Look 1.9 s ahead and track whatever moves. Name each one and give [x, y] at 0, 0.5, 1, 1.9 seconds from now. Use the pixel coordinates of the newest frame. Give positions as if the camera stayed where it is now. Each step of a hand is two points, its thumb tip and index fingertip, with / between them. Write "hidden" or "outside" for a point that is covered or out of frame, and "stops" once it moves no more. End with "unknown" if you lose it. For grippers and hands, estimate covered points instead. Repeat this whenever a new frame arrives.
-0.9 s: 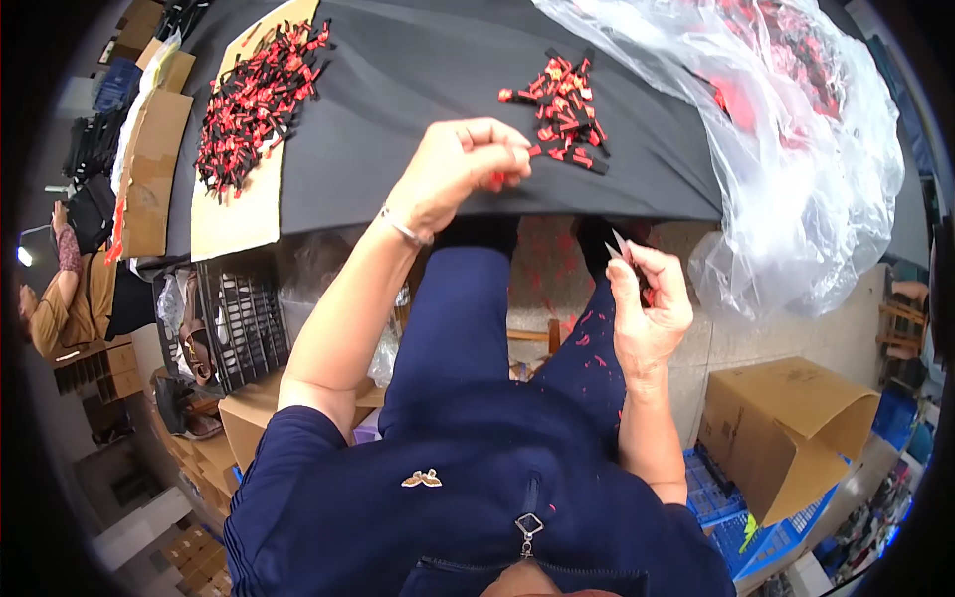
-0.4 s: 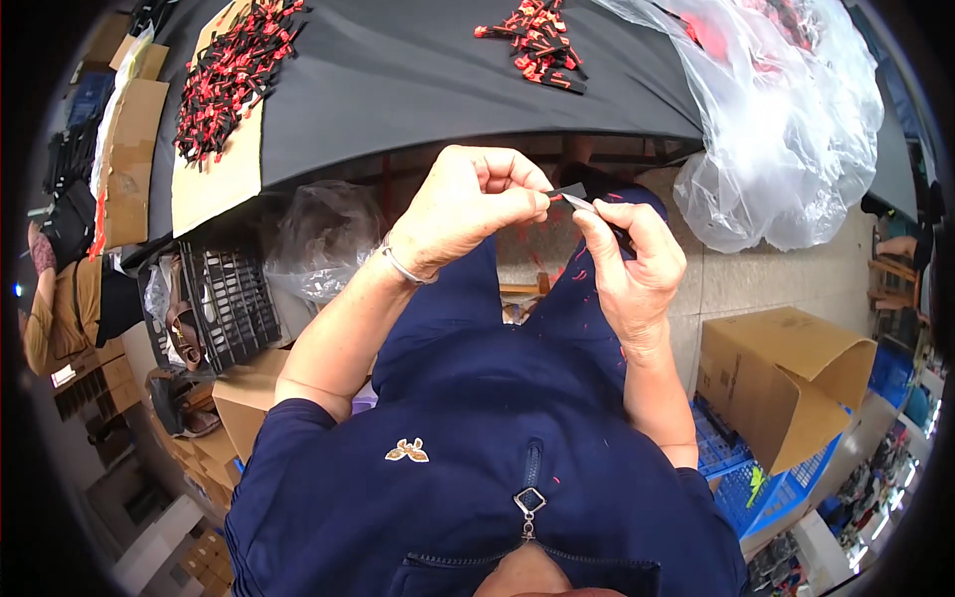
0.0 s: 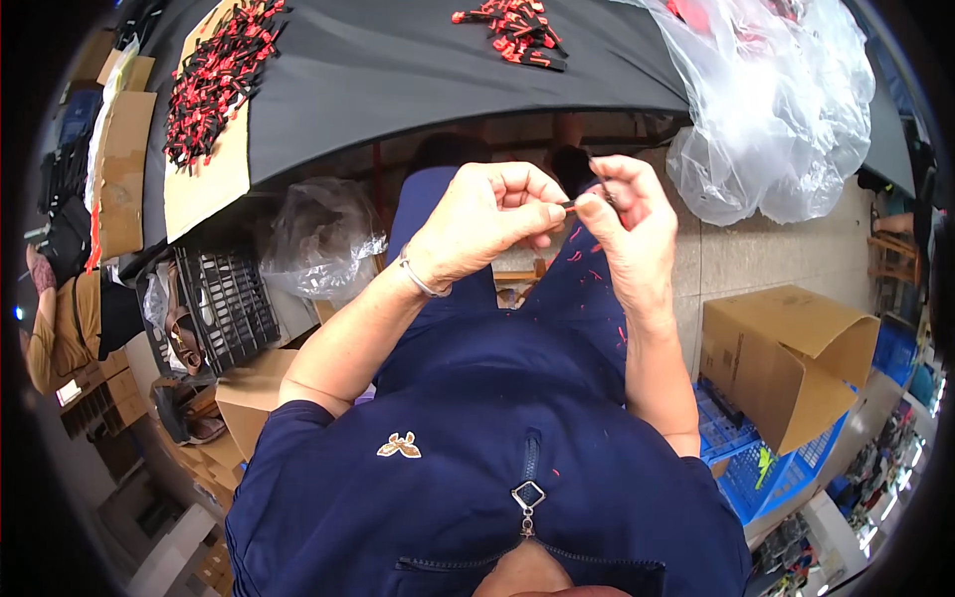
red and black fabric tab: [570, 204] [562, 186] [568, 187] [570, 188]
right hand: [583, 190]/[597, 173] [594, 189]/[613, 163] [584, 213]/[608, 200] [588, 206]/[598, 199]

